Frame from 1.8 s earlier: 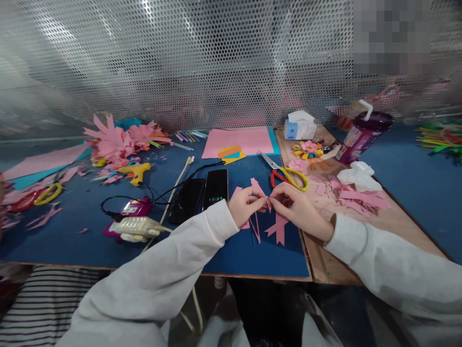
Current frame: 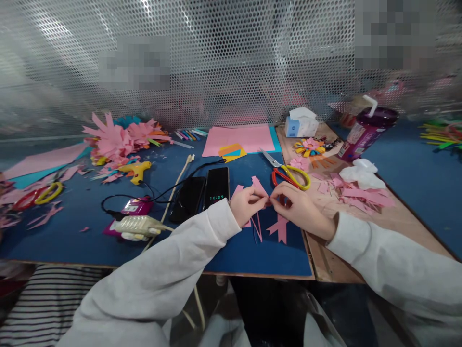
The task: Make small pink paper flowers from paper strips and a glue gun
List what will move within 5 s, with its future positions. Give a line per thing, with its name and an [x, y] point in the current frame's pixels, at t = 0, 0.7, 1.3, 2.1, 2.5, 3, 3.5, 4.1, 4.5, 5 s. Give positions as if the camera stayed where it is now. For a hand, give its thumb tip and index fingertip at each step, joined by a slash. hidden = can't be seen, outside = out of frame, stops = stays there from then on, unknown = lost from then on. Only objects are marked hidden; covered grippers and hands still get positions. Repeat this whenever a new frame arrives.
left hand: [268, 200]/[266, 200] [272, 198]/[265, 199] [271, 194]/[265, 198] [273, 198]/[264, 198] [272, 198]/[263, 198] [270, 194]/[264, 196] [268, 192]/[264, 196] [265, 192]/[264, 194] [268, 193]/[264, 194] [269, 193]/[264, 194]

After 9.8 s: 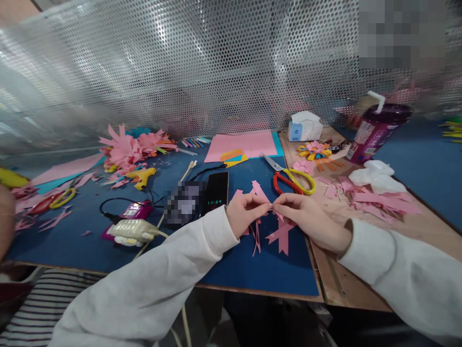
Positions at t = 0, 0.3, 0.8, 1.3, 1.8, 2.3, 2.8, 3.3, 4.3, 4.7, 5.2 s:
small folded pink paper piece: [271, 208] [271, 207] [271, 207] [270, 207] [270, 206] [269, 206] [268, 206] [271, 204] [278, 200] stops
left hand: [274, 206]/[270, 207] [274, 205]/[268, 206] [274, 204]/[268, 205] [274, 202]/[268, 204] [274, 204]/[268, 205] [273, 203]/[267, 204] [270, 199]/[265, 202] [275, 201]/[276, 210] [275, 207]/[285, 197] [277, 208]/[285, 199] [277, 209]/[285, 202]
right hand: [270, 205]/[274, 211] [271, 204]/[275, 211] [270, 204]/[274, 211] [270, 204]/[274, 210] [270, 204]/[274, 211] [273, 202]/[273, 210] [274, 206]/[278, 214] [277, 212]/[272, 211] [283, 204]/[280, 203] stops

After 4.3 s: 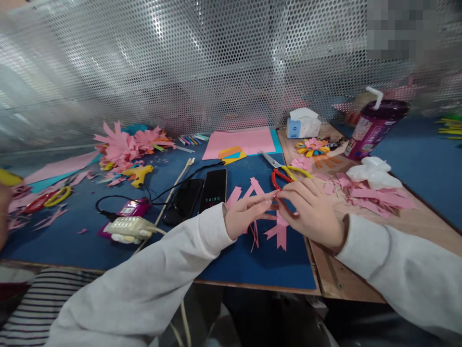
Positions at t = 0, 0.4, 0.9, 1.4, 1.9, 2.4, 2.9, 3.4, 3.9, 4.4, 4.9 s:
left hand: [272, 202]/[283, 193] [275, 204]/[282, 195] [275, 205]/[282, 198] [275, 206]/[284, 198] [276, 205]/[280, 200] [277, 204]/[280, 201] [276, 205]/[279, 202] [275, 202]/[279, 202] [275, 202]/[278, 203] stops

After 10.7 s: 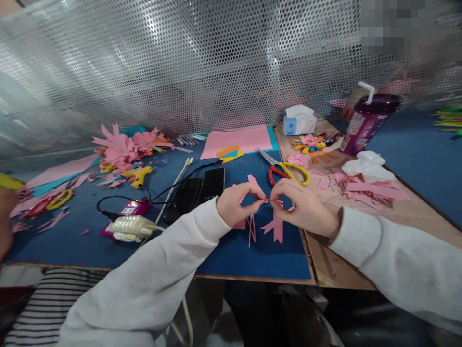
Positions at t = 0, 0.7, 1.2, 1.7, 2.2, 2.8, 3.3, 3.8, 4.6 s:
right hand: [275, 201]/[275, 204] [275, 201]/[275, 204] [275, 200]/[275, 203] [275, 200]/[275, 202] [275, 201]/[275, 203] [274, 201]/[273, 203] [275, 197]/[273, 200] [273, 196]/[271, 199] [268, 191]/[268, 197]

